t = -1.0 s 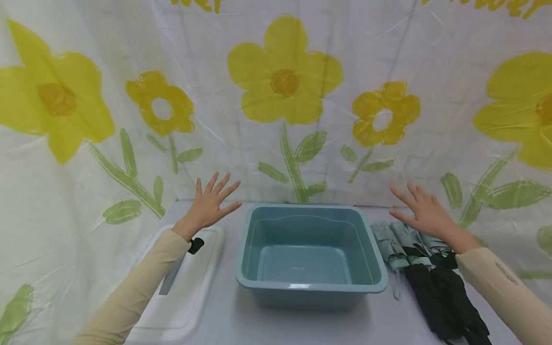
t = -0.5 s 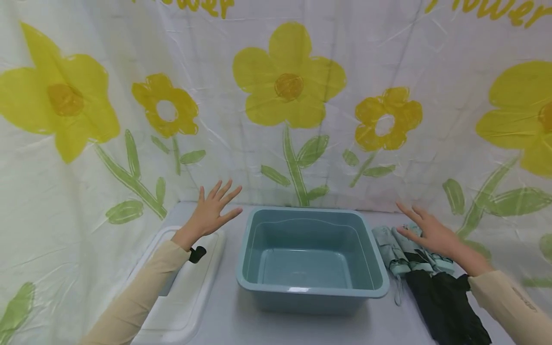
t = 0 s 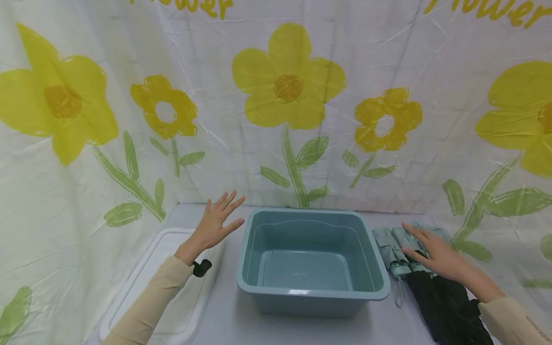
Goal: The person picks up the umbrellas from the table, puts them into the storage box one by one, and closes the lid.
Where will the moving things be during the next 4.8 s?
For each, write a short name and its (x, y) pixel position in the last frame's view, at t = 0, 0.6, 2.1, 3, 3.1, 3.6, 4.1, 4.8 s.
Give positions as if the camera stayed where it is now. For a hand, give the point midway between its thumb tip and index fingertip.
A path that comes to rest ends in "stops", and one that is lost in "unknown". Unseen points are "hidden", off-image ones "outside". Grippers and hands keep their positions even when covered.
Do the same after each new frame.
black neatly rolled umbrella: (432, 307) (432, 307) (432, 307) (429, 306) (430, 303) (424, 288) (413, 269) (395, 249)
left hand: (240, 210) (244, 220) (250, 229) (250, 228) unknown
right hand: (401, 237) (408, 264) (406, 292) (406, 284) (407, 280) (402, 264) (393, 244) (379, 225)

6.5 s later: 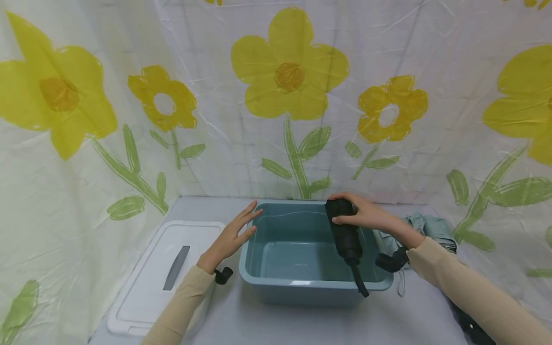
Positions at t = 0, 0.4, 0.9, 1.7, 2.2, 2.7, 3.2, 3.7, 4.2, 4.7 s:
black neatly rolled umbrella: (344, 232) (332, 231) (317, 234) (297, 245) (289, 250) (278, 253) (270, 256) stops
right hand: (328, 209) (317, 209) (303, 212) (284, 222) (275, 230) (265, 233) (259, 238) stops

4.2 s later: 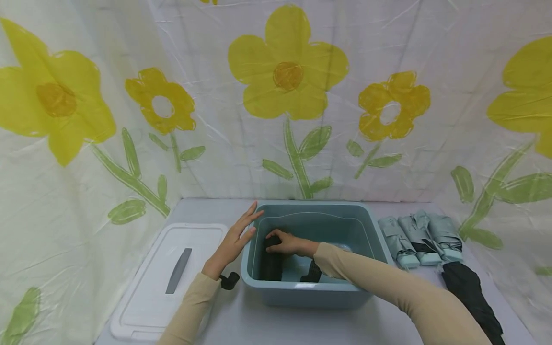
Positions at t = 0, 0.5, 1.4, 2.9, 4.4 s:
right hand: (263, 244) (263, 241) (271, 220) (292, 218) (317, 220)

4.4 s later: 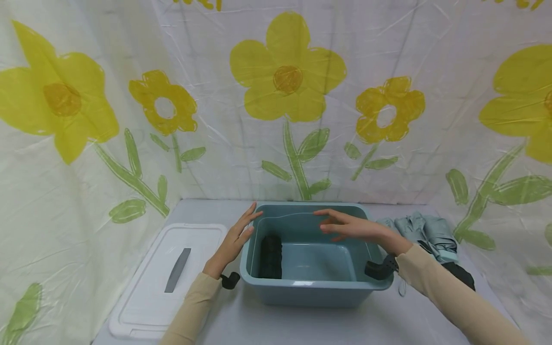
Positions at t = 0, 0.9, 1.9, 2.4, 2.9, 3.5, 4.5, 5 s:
right hand: (315, 220) (328, 221) (345, 221) (360, 218) (377, 216) (393, 220) (426, 239) (439, 252)

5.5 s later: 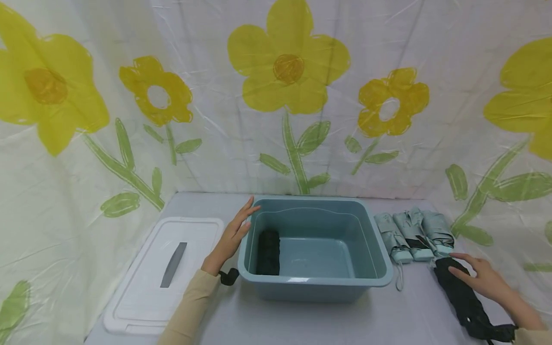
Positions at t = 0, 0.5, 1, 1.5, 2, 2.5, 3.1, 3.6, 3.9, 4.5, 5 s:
black loosely folded umbrella: (461, 297) (463, 297) (462, 296) (465, 293) (459, 282) (452, 273) (447, 266) (444, 261) (438, 257) (425, 248) (415, 241)
right hand: (447, 262) (440, 267) (439, 267) (444, 264) (439, 254) (433, 246) (430, 239) (429, 234) (426, 230) (416, 224) (407, 216)

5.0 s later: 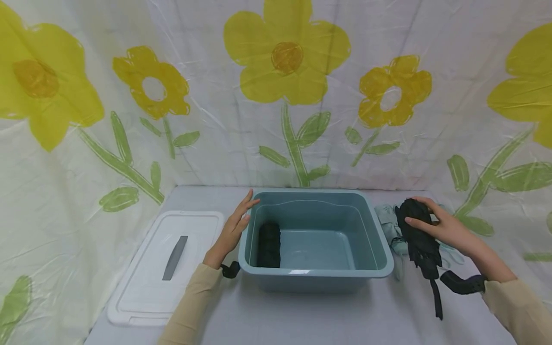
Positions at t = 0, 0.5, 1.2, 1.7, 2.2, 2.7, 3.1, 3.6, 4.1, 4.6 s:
black loosely folded umbrella: (419, 237) (414, 234) (399, 226) (389, 223) (378, 218) (359, 219) (339, 221) (324, 225) (316, 228) (308, 235)
right hand: (408, 208) (403, 205) (387, 197) (378, 195) (366, 190) (343, 192) (326, 196) (310, 199) (302, 201) (291, 210)

